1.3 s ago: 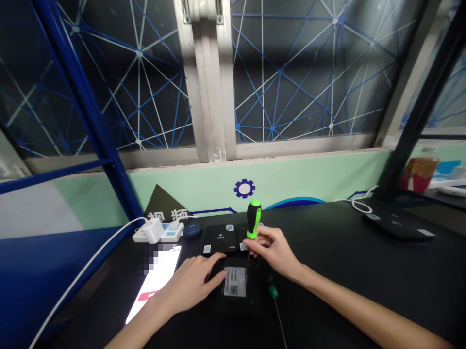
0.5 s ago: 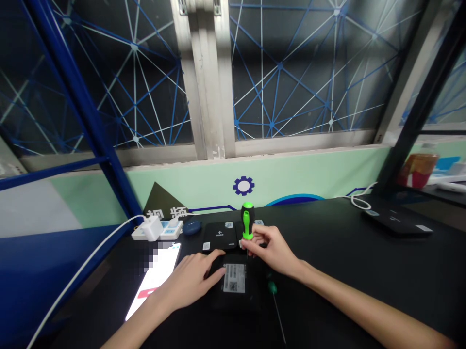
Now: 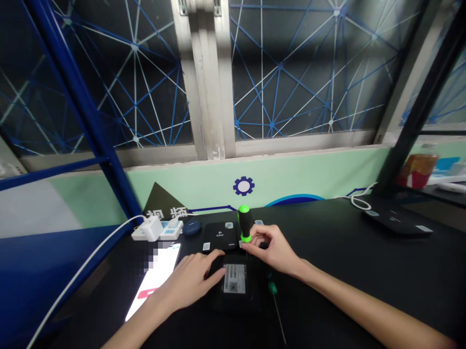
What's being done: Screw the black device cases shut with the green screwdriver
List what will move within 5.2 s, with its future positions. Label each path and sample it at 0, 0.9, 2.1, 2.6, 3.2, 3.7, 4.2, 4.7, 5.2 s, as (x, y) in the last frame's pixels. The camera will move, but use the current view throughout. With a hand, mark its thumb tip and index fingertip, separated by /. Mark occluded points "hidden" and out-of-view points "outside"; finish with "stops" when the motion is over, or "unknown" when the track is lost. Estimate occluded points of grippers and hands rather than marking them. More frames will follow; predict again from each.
right hand: (241, 251)/(249, 248) (241, 248)/(250, 244) (248, 239)/(241, 228) (247, 239)/(246, 235) (247, 237)/(245, 239) (249, 233)/(244, 235) (248, 234)/(244, 239) (249, 234)/(239, 229) (248, 236)/(245, 235)

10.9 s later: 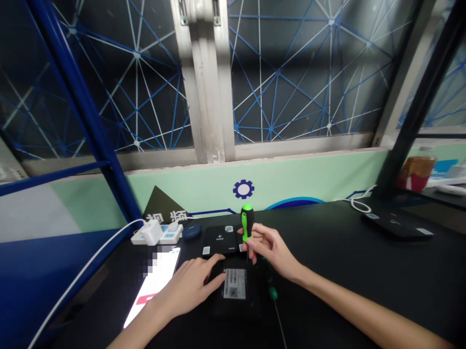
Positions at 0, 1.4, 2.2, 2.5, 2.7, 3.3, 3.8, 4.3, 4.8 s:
right hand: (247, 243)/(245, 240) (240, 248)/(242, 243) (241, 251)/(249, 239) (248, 243)/(241, 240) (243, 247)/(241, 241) (246, 243)/(243, 244) (243, 248)/(244, 241) (241, 248)/(247, 236) (243, 243)/(250, 241)

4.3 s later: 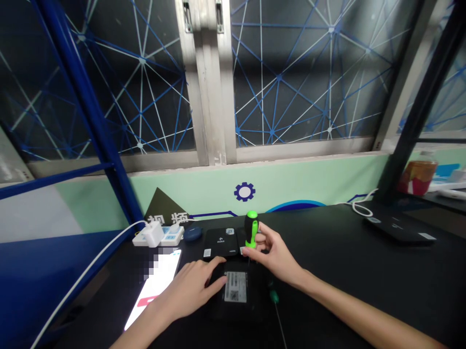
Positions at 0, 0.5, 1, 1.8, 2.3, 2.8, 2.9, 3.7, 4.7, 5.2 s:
green and black screwdriver: (251, 237) (249, 234) (247, 232) (248, 236) (246, 235) (247, 233) (246, 234) (251, 233) (253, 232) (261, 235)
left hand: (226, 276)/(226, 264) (225, 277)/(227, 263) (226, 277)/(227, 263) (226, 277)/(227, 263) (226, 277)/(227, 264) (226, 277)/(227, 263) (226, 277)/(227, 263) (225, 276)/(227, 263) (225, 277)/(227, 263) (224, 275)/(218, 272)
right hand: (242, 250)/(248, 239) (244, 246)/(251, 244) (245, 245)/(248, 244) (242, 254)/(254, 243) (244, 251)/(246, 242) (247, 247)/(247, 244) (244, 250)/(250, 243) (243, 249)/(251, 239) (251, 237)/(249, 240) (258, 235)/(255, 237)

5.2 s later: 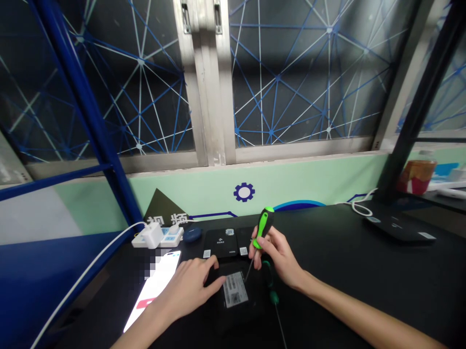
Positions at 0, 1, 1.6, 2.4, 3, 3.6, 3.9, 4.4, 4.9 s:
black device case with white label: (236, 293) (238, 289) (240, 290) (241, 289) stops
left hand: (224, 276)/(217, 274) (222, 284)/(215, 281) (229, 292)/(226, 266) (233, 299)/(227, 268) (233, 288)/(228, 265) (230, 275)/(227, 264) (227, 269)/(222, 266) (229, 270)/(225, 265) (230, 273)/(224, 265)
right hand: (258, 235)/(254, 238) (255, 240)/(255, 242) (245, 251)/(248, 245) (252, 245)/(251, 243) (258, 241)/(253, 241) (257, 242)/(254, 242) (255, 246)/(253, 244) stops

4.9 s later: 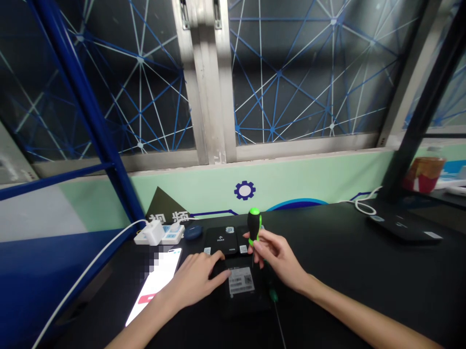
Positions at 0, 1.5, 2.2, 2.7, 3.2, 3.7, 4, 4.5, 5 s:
right hand: (253, 243)/(248, 243) (248, 253)/(256, 244) (249, 250)/(253, 243) (249, 249)/(251, 243) (250, 247)/(249, 244) (252, 246)/(247, 246) (249, 251)/(253, 244) (249, 249)/(251, 246) (251, 245)/(250, 245)

